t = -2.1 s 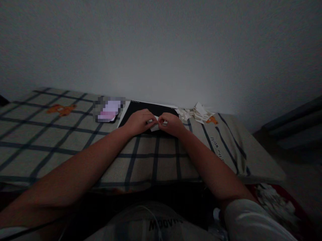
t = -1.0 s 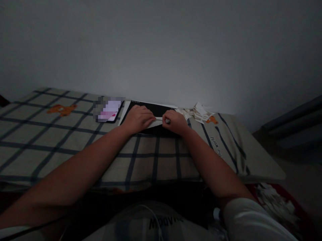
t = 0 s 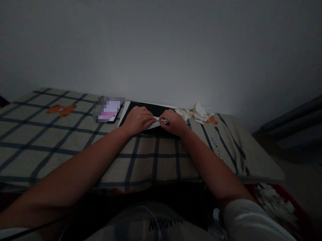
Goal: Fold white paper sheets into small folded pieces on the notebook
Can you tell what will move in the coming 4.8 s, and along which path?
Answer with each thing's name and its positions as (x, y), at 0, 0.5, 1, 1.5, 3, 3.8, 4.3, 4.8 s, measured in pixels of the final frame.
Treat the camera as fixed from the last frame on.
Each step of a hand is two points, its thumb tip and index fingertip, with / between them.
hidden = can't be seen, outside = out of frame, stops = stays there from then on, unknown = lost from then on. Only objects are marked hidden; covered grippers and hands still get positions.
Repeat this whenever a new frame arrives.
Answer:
white paper folded into a triangle: (156, 123) (157, 123) (157, 124) (156, 121) (156, 122) (156, 123) (155, 125) (156, 135)
left hand: (156, 120)/(154, 120) (156, 121)/(155, 120) (156, 121)/(155, 120) (152, 119)/(152, 120) (151, 123)/(152, 122) (151, 122)/(152, 123) (151, 119)/(151, 120) (158, 128)/(162, 126)
right hand: (162, 121)/(161, 121) (163, 122)/(163, 122) (160, 122)/(161, 124) (163, 122)/(164, 124) (163, 124)/(162, 115) (169, 123)/(163, 114) (169, 119)/(166, 119) (166, 117)/(164, 118)

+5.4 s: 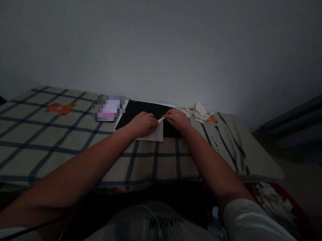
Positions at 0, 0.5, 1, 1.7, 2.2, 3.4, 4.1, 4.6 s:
white paper folded into a triangle: (155, 134) (153, 134) (154, 134) (154, 134) (155, 135) (155, 134) (150, 137) (144, 142)
left hand: (157, 127)/(158, 126) (157, 125)/(160, 122) (157, 125)/(161, 120) (157, 126)/(161, 120) (156, 126)/(160, 119) (158, 125)/(160, 118) (155, 115)/(155, 117) (155, 120)/(153, 122)
right hand: (166, 118)/(162, 118) (164, 116)/(160, 115) (166, 120)/(163, 120) (166, 120)/(165, 120) (166, 120)/(166, 121) (168, 116)/(164, 115) (163, 116)/(157, 115) (161, 120)/(160, 127)

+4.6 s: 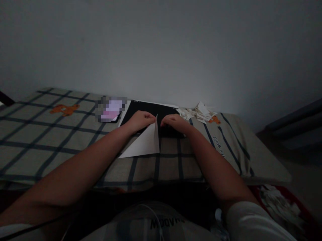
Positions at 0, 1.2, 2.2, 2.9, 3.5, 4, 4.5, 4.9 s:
white paper folded into a triangle: (146, 143) (153, 145) (154, 141) (157, 135) (156, 132) stops
left hand: (157, 120)/(155, 122) (157, 122)/(156, 126) (156, 119)/(156, 121) (159, 125)/(163, 120) (156, 123)/(158, 117) stops
right hand: (163, 120)/(162, 127) (161, 123)/(159, 124) (162, 117)/(160, 117) (167, 116)/(164, 113) (163, 120)/(160, 118) (163, 123)/(159, 117) (162, 123)/(158, 118) (161, 124)/(158, 120)

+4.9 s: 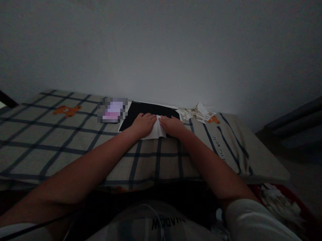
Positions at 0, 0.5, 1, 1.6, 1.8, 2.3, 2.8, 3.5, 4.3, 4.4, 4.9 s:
white paper folded into a triangle: (155, 131) (155, 130) (155, 130) (155, 129) (154, 127) (155, 125) (155, 125) (155, 122) (155, 121) (155, 121) (153, 117)

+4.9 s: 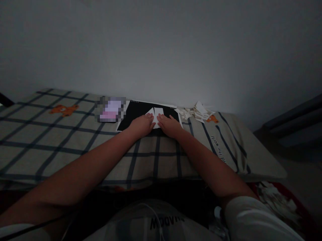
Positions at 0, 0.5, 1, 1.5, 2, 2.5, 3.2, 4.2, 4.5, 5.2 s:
white paper folded into a triangle: (151, 116) (149, 115) (149, 116) (149, 115) (149, 115) (150, 116) (151, 116) (144, 111) (143, 107) (143, 107)
right hand: (159, 124)/(157, 117) (160, 123)/(157, 116) (160, 124)/(158, 118) (163, 124)/(161, 118) (162, 125)/(161, 118) (159, 125)/(157, 126) (159, 126)/(157, 127) (159, 127)/(159, 128) (164, 112)/(162, 113) (161, 114)/(162, 114)

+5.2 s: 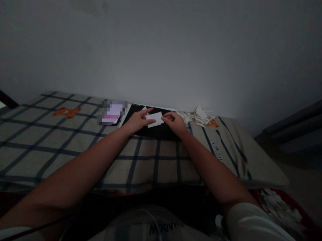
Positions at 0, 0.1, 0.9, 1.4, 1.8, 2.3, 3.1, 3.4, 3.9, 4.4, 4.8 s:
left hand: (156, 121)/(153, 109) (156, 122)/(154, 109) (156, 123)/(154, 111) (157, 123)/(154, 111) (155, 118)/(152, 120) (153, 114)/(152, 117) (155, 119)/(154, 119) (155, 119)/(152, 120) (158, 123)/(153, 122) stops
right hand: (162, 118)/(163, 117) (161, 119)/(162, 118) (160, 121)/(161, 126) (160, 121)/(161, 125) (163, 118)/(163, 123) (164, 118)/(164, 122) (166, 117)/(165, 120) (164, 118)/(165, 122) (159, 121)/(157, 125) stops

